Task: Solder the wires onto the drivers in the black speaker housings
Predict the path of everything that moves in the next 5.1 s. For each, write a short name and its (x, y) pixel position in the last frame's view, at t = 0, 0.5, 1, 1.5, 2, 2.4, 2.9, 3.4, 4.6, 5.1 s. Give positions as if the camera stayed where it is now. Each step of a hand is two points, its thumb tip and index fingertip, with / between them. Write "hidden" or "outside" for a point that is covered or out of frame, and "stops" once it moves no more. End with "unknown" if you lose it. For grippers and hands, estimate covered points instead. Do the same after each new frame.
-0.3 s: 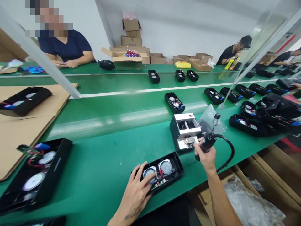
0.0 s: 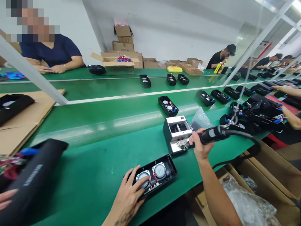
black electric screwdriver: (210, 136) (209, 161) (191, 168) (229, 141) (207, 146) (196, 131) (205, 134) (204, 148) hidden (224, 148)
right hand: (194, 132)/(198, 134) (189, 158)/(192, 152) (176, 170)/(178, 164) (212, 129)/(218, 127) (193, 143)/(197, 140) (183, 134)/(187, 131) (190, 132)/(194, 131) (187, 150)/(191, 143) unknown

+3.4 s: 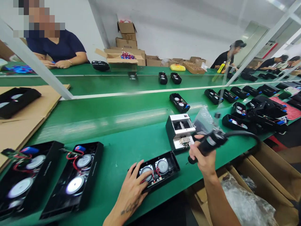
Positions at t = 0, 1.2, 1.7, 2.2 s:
black electric screwdriver: (208, 144) hidden (229, 144) (194, 129)

